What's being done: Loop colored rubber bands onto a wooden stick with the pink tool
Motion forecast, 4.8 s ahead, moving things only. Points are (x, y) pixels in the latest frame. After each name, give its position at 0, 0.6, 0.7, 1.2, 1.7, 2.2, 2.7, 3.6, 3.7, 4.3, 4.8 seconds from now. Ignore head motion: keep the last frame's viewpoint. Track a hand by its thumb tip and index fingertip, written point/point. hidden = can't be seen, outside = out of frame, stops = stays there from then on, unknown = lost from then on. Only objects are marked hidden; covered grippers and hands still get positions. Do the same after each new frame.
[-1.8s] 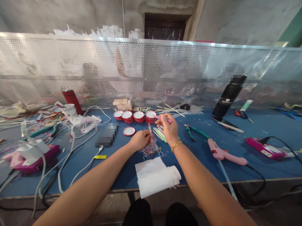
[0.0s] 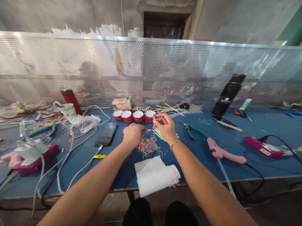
flat wooden stick: (154, 124) (153, 125) (152, 125) (148, 126) stops
left hand: (141, 131)/(147, 131) (149, 129)/(151, 128) (151, 128)/(152, 130) stops
right hand: (154, 120)/(157, 118) (152, 122)/(155, 118) (152, 123)/(154, 119) (160, 114)/(155, 115) (155, 121)/(156, 124) stops

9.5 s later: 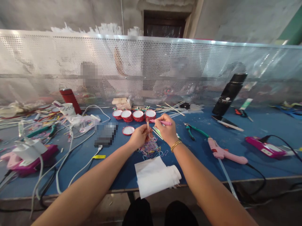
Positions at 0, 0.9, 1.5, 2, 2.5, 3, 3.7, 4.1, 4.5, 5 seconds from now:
right hand: (155, 120)/(157, 123) (155, 122)/(156, 124) (156, 120)/(155, 121) (153, 122)/(155, 124) stops

